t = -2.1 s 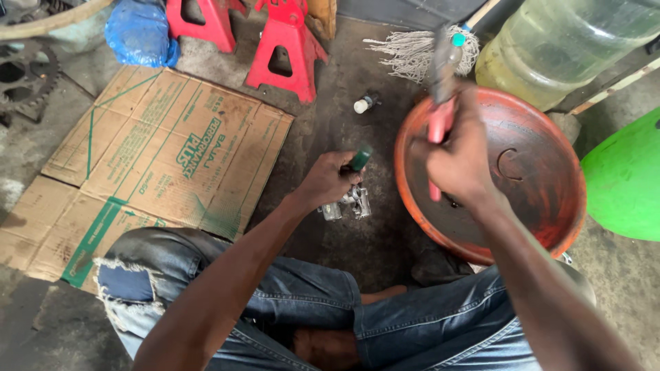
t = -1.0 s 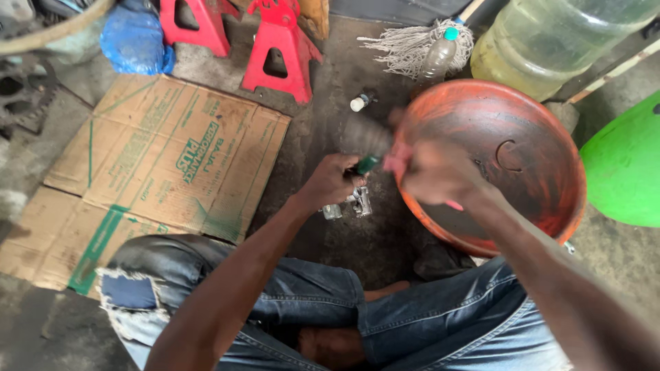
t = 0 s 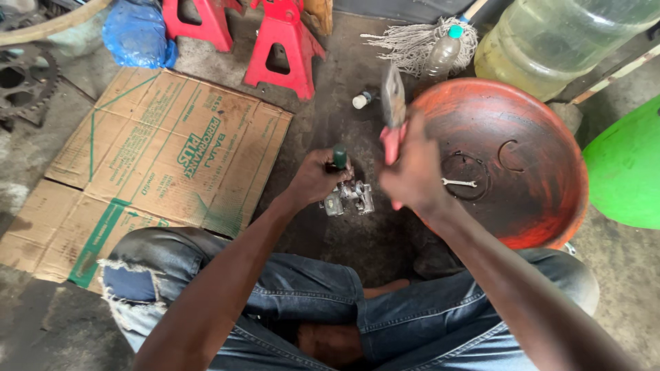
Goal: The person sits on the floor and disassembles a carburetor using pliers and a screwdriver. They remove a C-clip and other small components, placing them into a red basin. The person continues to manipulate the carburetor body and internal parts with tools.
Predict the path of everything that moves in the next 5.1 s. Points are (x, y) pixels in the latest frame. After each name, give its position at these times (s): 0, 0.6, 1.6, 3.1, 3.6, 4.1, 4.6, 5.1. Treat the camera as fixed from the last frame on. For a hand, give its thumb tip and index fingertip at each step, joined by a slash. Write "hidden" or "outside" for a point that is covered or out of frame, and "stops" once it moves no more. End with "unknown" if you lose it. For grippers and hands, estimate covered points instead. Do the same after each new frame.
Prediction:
red-handled pliers: (393, 129) (371, 111) (337, 127) (340, 132) stops
green-handled screwdriver: (339, 163) (325, 161) (295, 153) (270, 163) stops
dark grey carburetor body: (335, 201) (335, 201) (335, 201) (329, 179) (328, 176) (327, 166) (324, 175) (319, 187)
silver carburetor housing: (362, 197) (362, 197) (362, 197) (356, 186) (354, 177) (355, 167) (356, 172) (355, 177)
left hand: (350, 175)/(349, 171) (339, 175)/(337, 170) (301, 160)/(283, 153) (333, 162)/(322, 154) (333, 166)/(323, 158) (330, 155)/(320, 150) (328, 154)/(322, 151) (319, 166)/(333, 177)
right hand: (386, 154)/(399, 120) (373, 140)/(377, 105) (337, 140)/(338, 116) (344, 183)/(348, 177) (344, 184)/(349, 180) (345, 171)/(351, 168) (346, 169)/(352, 168) (351, 161)/(346, 158)

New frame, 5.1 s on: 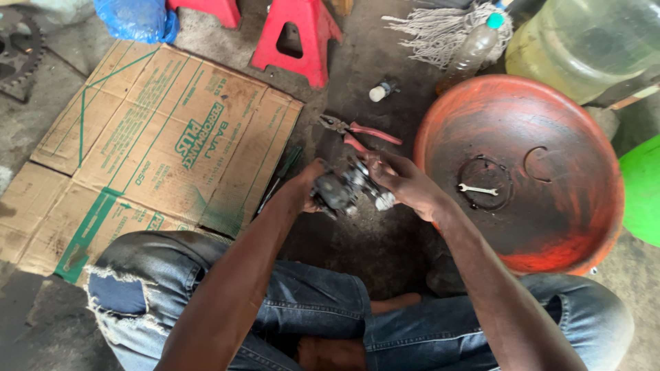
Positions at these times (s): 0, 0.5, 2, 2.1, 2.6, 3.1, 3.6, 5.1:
dark grey carburetor body: (330, 192) (331, 184) (322, 153) (323, 153) (307, 153) stops
silver carburetor housing: (371, 183) (371, 174) (387, 164) (387, 164) (389, 168) (380, 166) (363, 141) (365, 148)
left hand: (331, 165)/(344, 178) (327, 141)/(349, 168) (333, 160)/(332, 148) (330, 164)/(333, 147) (383, 183)/(381, 155) (384, 191)/(382, 154) (370, 168)/(364, 131) (369, 174)/(365, 138)
right hand: (369, 168)/(362, 160) (367, 194)/(365, 158) (414, 130)/(373, 157) (415, 129)/(372, 157) (410, 140)/(376, 165) (415, 136)/(371, 160) (376, 154)/(381, 146) (377, 152)/(371, 159)

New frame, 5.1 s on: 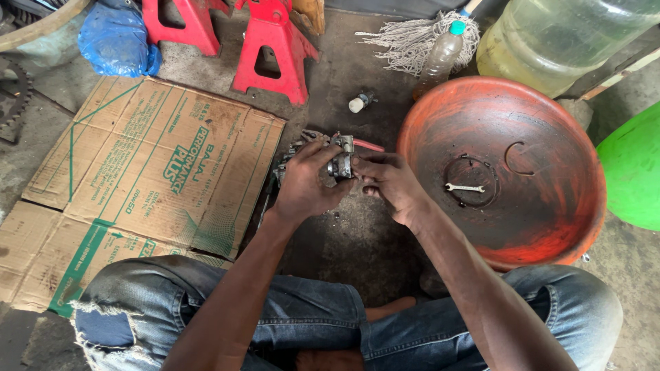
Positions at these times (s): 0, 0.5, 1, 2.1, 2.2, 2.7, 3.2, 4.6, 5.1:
red-handled pliers: (363, 144) (363, 144) (363, 144) (330, 149) (341, 169) (352, 203) stops
silver carburetor housing: (341, 158) (332, 155) (325, 164) (284, 164) (285, 166) (296, 174) (304, 171) stops
left hand: (348, 182)/(340, 148) (344, 174)/(338, 140) (330, 174)/(325, 142) (273, 126)/(298, 137) (278, 130)/(301, 140) (305, 159)/(316, 140) (318, 165)/(324, 143) stops
right hand: (353, 160)/(349, 167) (368, 164)/(366, 170) (386, 145)/(383, 126) (340, 175)/(355, 162) (353, 193)/(351, 191) (403, 246)/(360, 216) (393, 253)/(352, 219) (394, 253)/(356, 207) (388, 249)/(356, 219)

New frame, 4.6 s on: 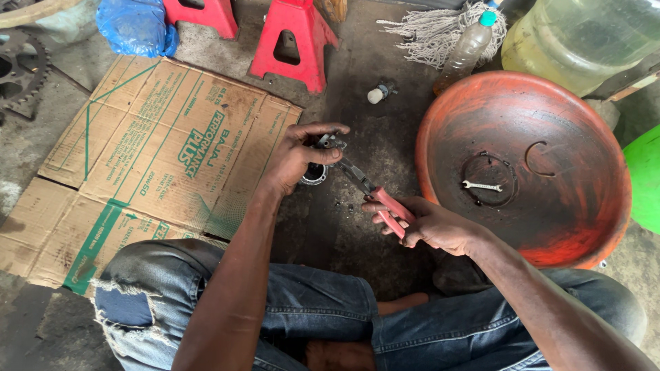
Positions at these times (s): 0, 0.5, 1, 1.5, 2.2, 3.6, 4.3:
red-handled pliers: (377, 196) (377, 194) (376, 201) (379, 191) (394, 133) (386, 170) (420, 136)
silver carburetor housing: (321, 160) (323, 159) (328, 155) (311, 160) (312, 160) (330, 171) (317, 161)
small metal carburetor fitting: hidden hidden hidden (340, 162) hidden (324, 117) (324, 117)
left hand: (342, 161)/(346, 133) (343, 156)/(347, 132) (352, 165)/(336, 156) (304, 116)/(327, 129) (291, 117)/(320, 135) (341, 140)/(329, 156) (304, 117)/(325, 142)
right hand: (412, 248)/(374, 200) (406, 244)/(374, 212) (416, 243)/(394, 242) (411, 228)/(396, 230) (405, 167)/(382, 144) (432, 210)/(388, 178) (443, 176)/(417, 154)

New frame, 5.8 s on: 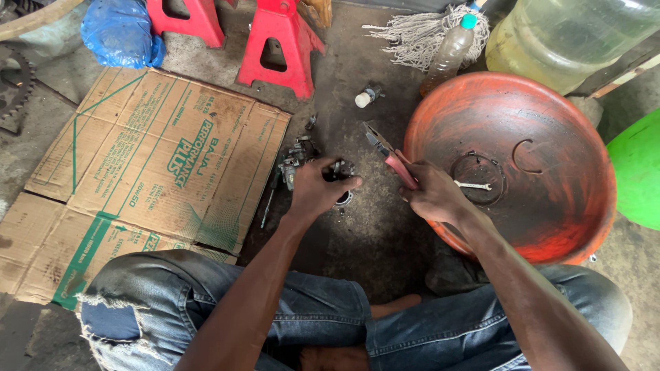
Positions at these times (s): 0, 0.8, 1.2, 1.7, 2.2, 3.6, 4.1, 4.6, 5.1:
red-handled pliers: (390, 157) (394, 158) (391, 159) (372, 168) (356, 179) stops
green-handled screwdriver: (271, 194) (271, 194) (273, 185) (276, 175) (276, 178) (333, 171) (335, 173) (329, 178) (327, 171)
silver carburetor housing: (340, 181) (336, 215) (322, 204) (322, 204) (332, 218) (335, 225) (336, 225) (334, 221) (333, 218)
left hand: (359, 183)/(343, 169) (348, 191)/(335, 197) (293, 148)/(279, 152) (272, 185)/(268, 177) (276, 195)/(268, 186) (345, 185)/(342, 170) (349, 185)/(346, 170) (345, 189)/(337, 182) (342, 179)/(334, 167)
right hand: (401, 193)/(399, 173) (406, 195)/(403, 177) (404, 194)/(396, 166) (377, 194)/(373, 189) (346, 210)/(353, 203) (347, 213)/(354, 212) stops

